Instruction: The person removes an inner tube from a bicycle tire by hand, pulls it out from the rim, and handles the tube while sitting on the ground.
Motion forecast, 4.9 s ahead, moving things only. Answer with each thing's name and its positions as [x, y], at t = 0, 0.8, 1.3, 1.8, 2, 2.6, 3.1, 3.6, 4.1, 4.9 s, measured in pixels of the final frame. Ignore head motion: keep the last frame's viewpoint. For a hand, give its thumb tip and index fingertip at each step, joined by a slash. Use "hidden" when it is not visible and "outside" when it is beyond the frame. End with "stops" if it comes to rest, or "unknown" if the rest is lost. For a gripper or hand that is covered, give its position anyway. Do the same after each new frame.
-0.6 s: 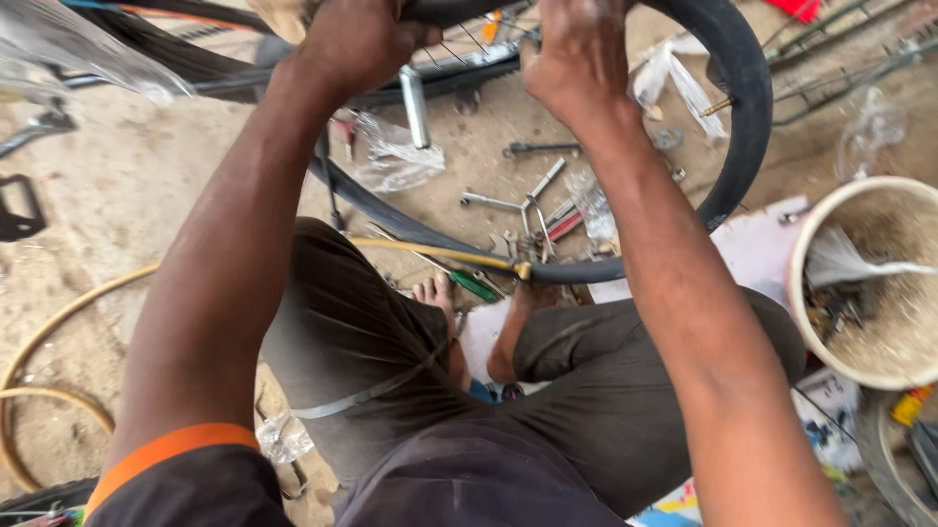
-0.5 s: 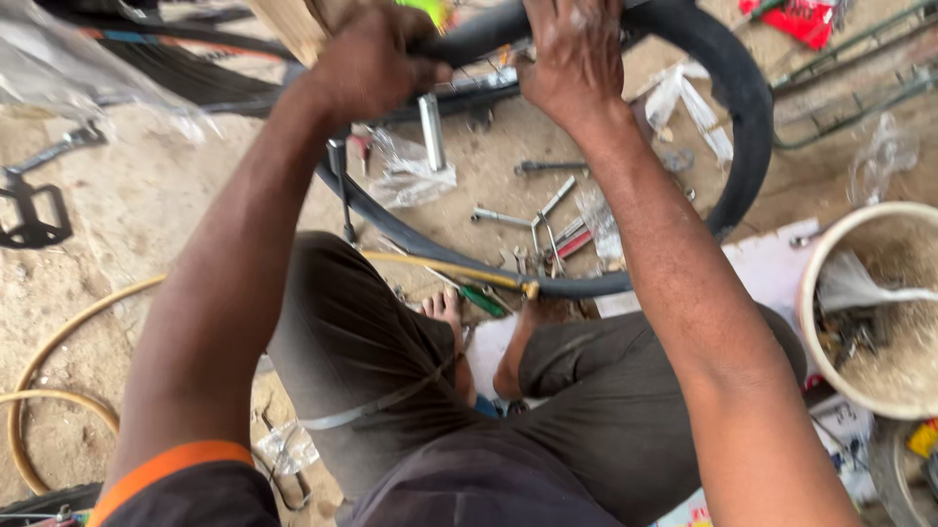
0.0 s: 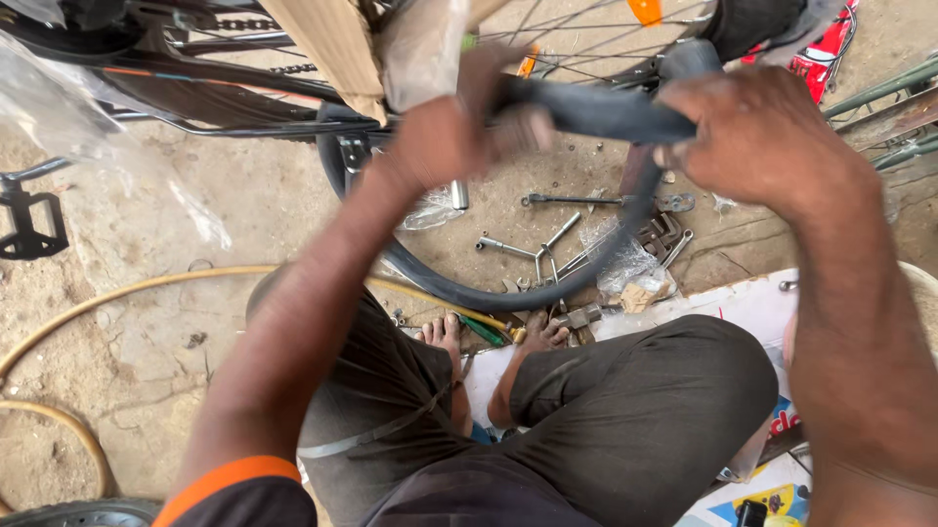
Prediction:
black rubber inner tube: [594, 111] [561, 158] [583, 157] [615, 167] [624, 165] [623, 162] [619, 159] [612, 157] [582, 156] [580, 154]
left hand: [541, 133]/[525, 54] [489, 175]/[488, 156] [501, 174]/[501, 105] [572, 190]/[570, 134] [573, 189]/[575, 141] [576, 184]/[572, 157] [573, 185]/[563, 159] [569, 189]/[560, 167] [559, 180]/[552, 145] [558, 173]/[547, 148]
right hand: [686, 141]/[670, 113] [625, 185]/[621, 158] [647, 215]/[639, 172] [647, 219]/[641, 173] [650, 215]/[644, 169] [636, 200]/[639, 158] [633, 199]/[631, 153] [610, 189]/[601, 127] [559, 169]/[587, 141] [574, 172]/[596, 143]

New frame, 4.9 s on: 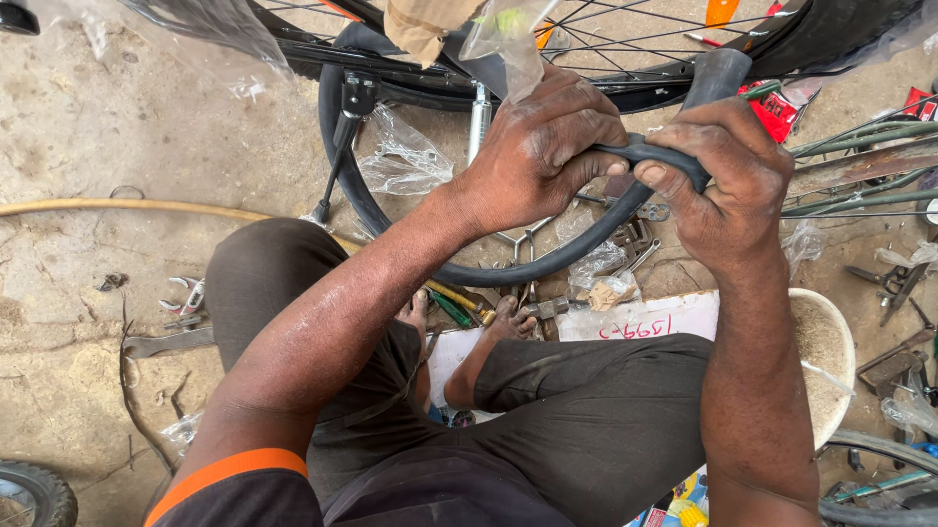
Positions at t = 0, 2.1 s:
black rubber inner tube: [648, 152] [567, 309]
left hand: [621, 168]/[618, 139] [513, 80]/[515, 87]

